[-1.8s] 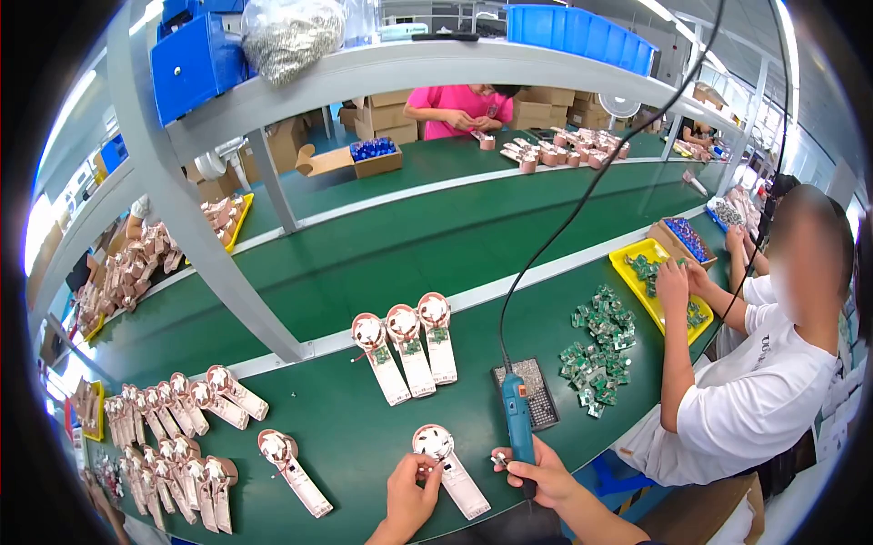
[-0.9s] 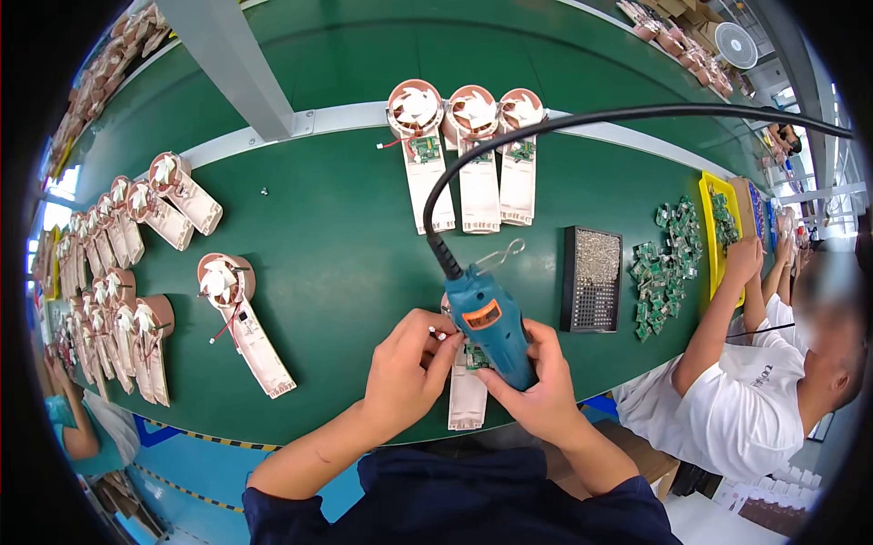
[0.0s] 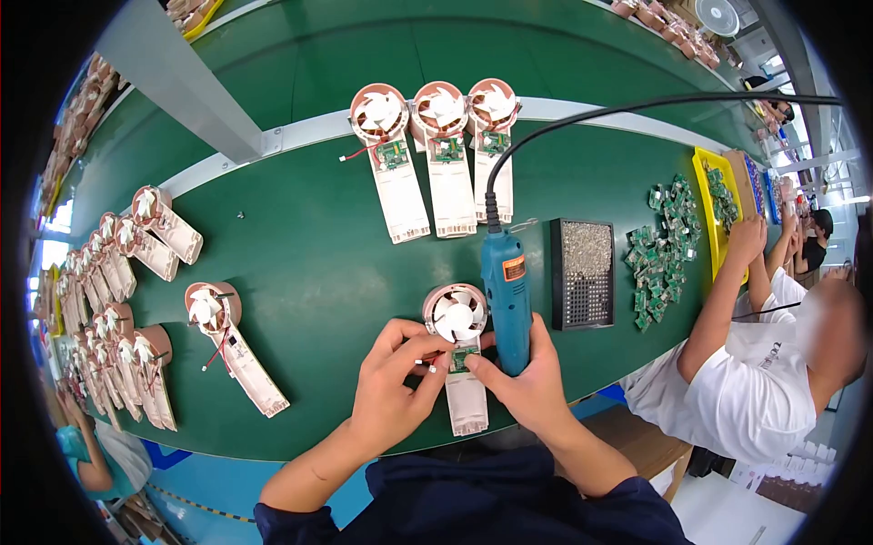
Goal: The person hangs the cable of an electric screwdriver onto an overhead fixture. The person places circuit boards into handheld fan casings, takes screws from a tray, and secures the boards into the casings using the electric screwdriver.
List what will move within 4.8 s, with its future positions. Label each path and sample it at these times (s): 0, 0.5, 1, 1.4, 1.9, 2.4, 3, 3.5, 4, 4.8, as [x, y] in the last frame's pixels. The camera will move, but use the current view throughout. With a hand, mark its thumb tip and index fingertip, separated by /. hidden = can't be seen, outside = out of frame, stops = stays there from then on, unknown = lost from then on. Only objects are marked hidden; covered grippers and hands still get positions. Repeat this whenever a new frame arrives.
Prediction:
teal electric screwdriver: [507, 300] [508, 300] [506, 298] [508, 298] [500, 302] [622, 291] [743, 256] [720, 318] [706, 293] [707, 301]
pink handheld fan casing: [462, 357] [461, 355] [460, 354] [461, 353] [458, 359] [473, 350] [513, 311] [536, 295] stops
small green circuit board: [462, 360] [462, 359] [461, 360] [461, 360] [456, 360] [471, 350] [511, 314] [536, 299] stops
left hand: [444, 358]/[448, 346] [442, 356]/[443, 343] [445, 361]/[445, 347] [446, 360]/[446, 347] [463, 375]/[455, 347] [477, 363]/[465, 341] [518, 330]/[510, 309] [536, 316]/[530, 288] stops
right hand: [471, 361]/[497, 323] [469, 359]/[491, 325] [466, 359]/[483, 330] [466, 358]/[482, 331] [465, 358]/[487, 326] [581, 336]/[598, 304] [734, 282]/[718, 210] [719, 353]/[710, 267] [717, 335]/[700, 242] [722, 341]/[715, 241]

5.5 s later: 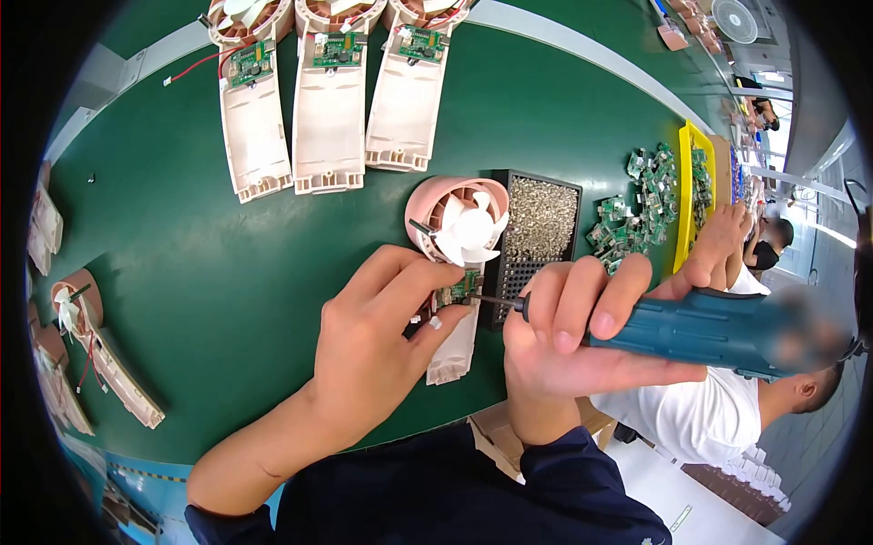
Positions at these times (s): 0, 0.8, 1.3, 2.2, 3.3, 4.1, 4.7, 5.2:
teal electric screwdriver: [689, 331] [650, 440] [676, 390] [499, 327] [614, 336] [618, 213] [639, 362] [526, 361]
pink handheld fan casing: [456, 279] [456, 281] [454, 289] [387, 366] [157, 136] [181, 105] [183, 117] [183, 117]
pink handheld fan casing: [100, 350] [100, 350] [100, 350] [100, 350] [100, 350] [100, 350] [100, 350] [123, 360]
small green circuit board: [460, 287] [460, 287] [457, 297] [387, 379] [158, 127] [182, 95] stops
small green circuit board: hidden hidden hidden hidden hidden hidden [565, 387] [433, 410]
left hand: [459, 312]/[451, 276] [453, 311]/[453, 274] [456, 319]/[452, 282] [390, 403]/[378, 366] [140, 134]/[148, 112] [174, 92]/[179, 73] unknown
right hand: [706, 381]/[718, 257] [637, 499]/[699, 382] [677, 426]/[692, 315] [416, 401]/[436, 331] [573, 361]/[582, 321] [610, 258]/[645, 217] [579, 416]/[586, 333] [450, 437]/[456, 353]

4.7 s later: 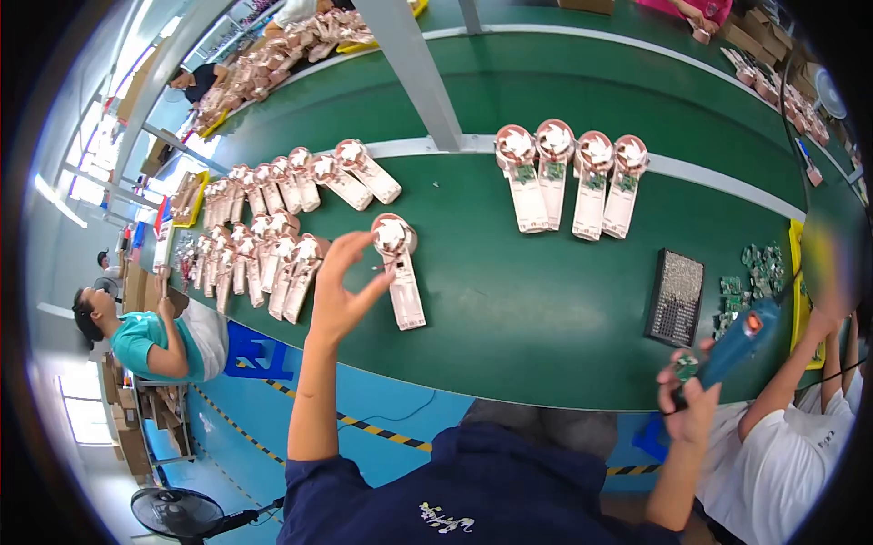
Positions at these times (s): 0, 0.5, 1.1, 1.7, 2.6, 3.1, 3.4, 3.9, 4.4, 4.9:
teal electric screwdriver: [730, 347] [665, 336] [680, 337] [602, 341] [644, 310] [649, 305] [650, 306] [646, 305] stops
pink handheld fan casing: [400, 270] [422, 278] [609, 348] [599, 346] [601, 340] stops
small green circuit board: [686, 365] [611, 361] [621, 361] [613, 354] [601, 343] stops
left hand: [389, 273]/[369, 226] [416, 280]/[420, 270] [593, 344]/[602, 332] [580, 343]/[585, 328] [589, 333]/[592, 321] [591, 336]/[595, 323] [591, 337]/[594, 324] [589, 340]/[592, 327] stops
right hand: [692, 375]/[701, 338] [617, 374]/[630, 333] [625, 377]/[648, 336] [609, 375]/[623, 325] [610, 342]/[630, 327] [609, 342]/[625, 329] [609, 343]/[625, 326] [608, 347]/[629, 321] [608, 344]/[627, 321] [605, 346]/[622, 328]

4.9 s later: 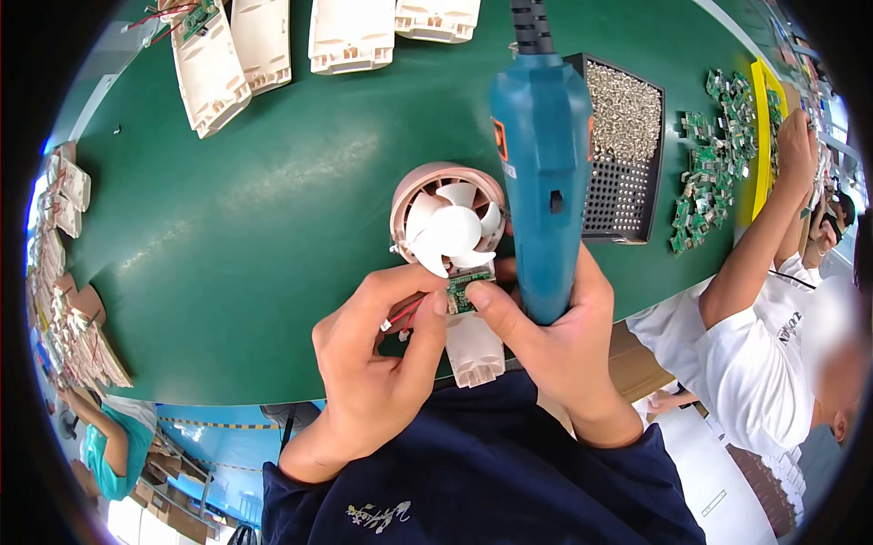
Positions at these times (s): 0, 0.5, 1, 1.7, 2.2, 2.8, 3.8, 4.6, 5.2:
teal electric screwdriver: [544, 188] [516, 192] [526, 220] [816, 289] [804, 277] [813, 315] [793, 383] [652, 231] [641, 218]
pink handheld fan casing: [464, 278] [459, 283] [453, 273] [528, 198] [534, 194] [534, 192] [538, 191] [543, 243] [540, 241]
small green circuit board: [468, 292] [460, 299] [456, 284] [531, 204] [538, 203] [541, 200] [545, 195] [542, 245] [543, 242]
left hand: [435, 296]/[433, 275] [459, 316]/[454, 278] [443, 303]/[435, 264] [531, 233]/[520, 188] [536, 230]/[526, 186] [535, 232]/[527, 186] [536, 229]/[533, 180] [534, 274]/[545, 216] [537, 276]/[546, 217]
right hand: [476, 292]/[506, 235] [476, 285]/[516, 223] [506, 310]/[548, 219] [805, 353]/[836, 209] [804, 342]/[822, 195] [809, 380]/[853, 235] [780, 419]/[842, 306] [570, 272]/[595, 228] [563, 276]/[583, 226]

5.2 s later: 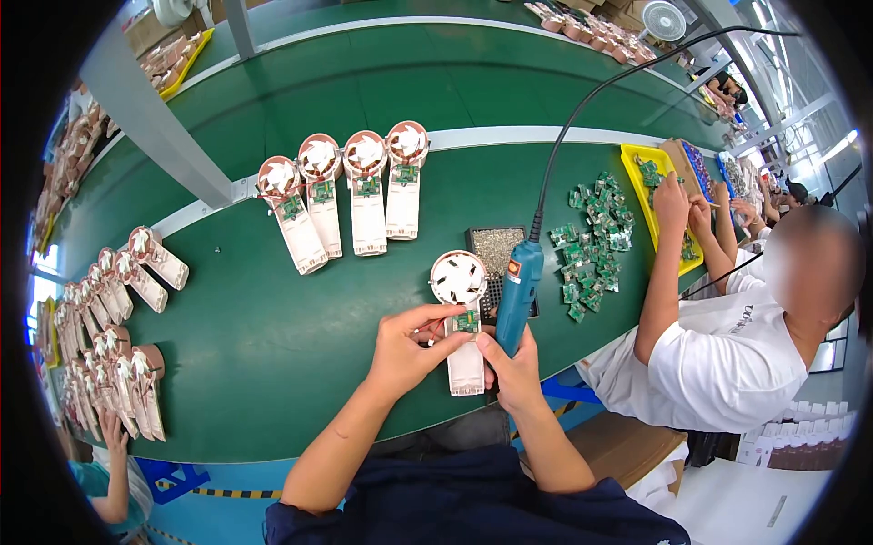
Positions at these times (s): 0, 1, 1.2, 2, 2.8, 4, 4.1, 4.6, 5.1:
teal electric screwdriver: [517, 297] [526, 301] [522, 297] [526, 299] [522, 298] [527, 303] [532, 300] [535, 302] [539, 300]
pink handheld fan casing: [464, 322] [466, 325] [464, 324] [465, 323] [462, 321] [379, 329] [276, 280] [239, 220] [254, 220]
small green circuit board: [465, 322] [467, 325] [465, 324] [467, 324] [463, 323] [380, 328] [276, 279] [240, 216] [253, 217]
left hand: [464, 337]/[461, 307] [467, 339]/[462, 312] [465, 338]/[460, 311] [465, 337]/[461, 311] [465, 333]/[460, 306] [384, 341]/[368, 311] [289, 296]/[271, 271] [245, 226]/[238, 209] [245, 241]/[221, 221]
right hand: [479, 336]/[491, 313] [483, 337]/[496, 315] [481, 337]/[495, 313] [483, 336]/[498, 314] [481, 332]/[498, 309] [488, 342]/[496, 314] [495, 336]/[500, 309] [504, 334]/[503, 309] [511, 329]/[511, 305]

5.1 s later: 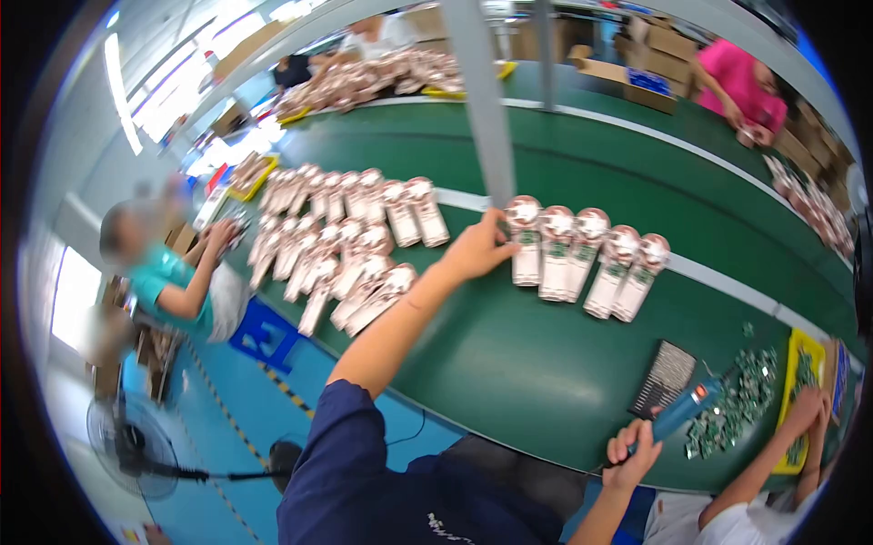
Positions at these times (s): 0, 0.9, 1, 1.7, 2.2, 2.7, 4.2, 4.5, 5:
teal electric screwdriver: [678, 413] [673, 415] [674, 415] [678, 416] [730, 437] [718, 412] [614, 394] [650, 392] [582, 396]
pink handheld fan casing: [381, 300] [390, 303] [395, 305] [500, 372] [537, 387] [570, 416] stops
pink handheld fan casing: [360, 287] [369, 290] [373, 292] [470, 351] [498, 363] stops
pink handheld fan casing: [362, 259] [370, 256] [373, 258] [466, 306] [500, 315] [493, 319] stops
pink handheld fan casing: hidden [357, 250] [359, 251] [436, 300] [461, 309] stops
pink handheld fan casing: [318, 296] [319, 295] [321, 297] [402, 346] [431, 353] [424, 355] stops
small green circuit board: hidden hidden hidden hidden hidden hidden [581, 400] [606, 403] hidden
left hand: [514, 249]/[502, 224] [381, 285]/[354, 256] [384, 289]/[355, 260] [484, 353]/[450, 309] [508, 396]/[546, 378] [570, 418]/[585, 414] [570, 421]/[569, 411] [567, 401]/[568, 394] [564, 400]/[565, 390]
right hand: [648, 422]/[658, 407] [651, 420]/[658, 405] [650, 421]/[658, 406] [647, 423]/[657, 407] [697, 444]/[715, 430] [700, 433]/[726, 422] [578, 411]/[617, 396] [604, 414]/[640, 391] [578, 425]/[607, 392]

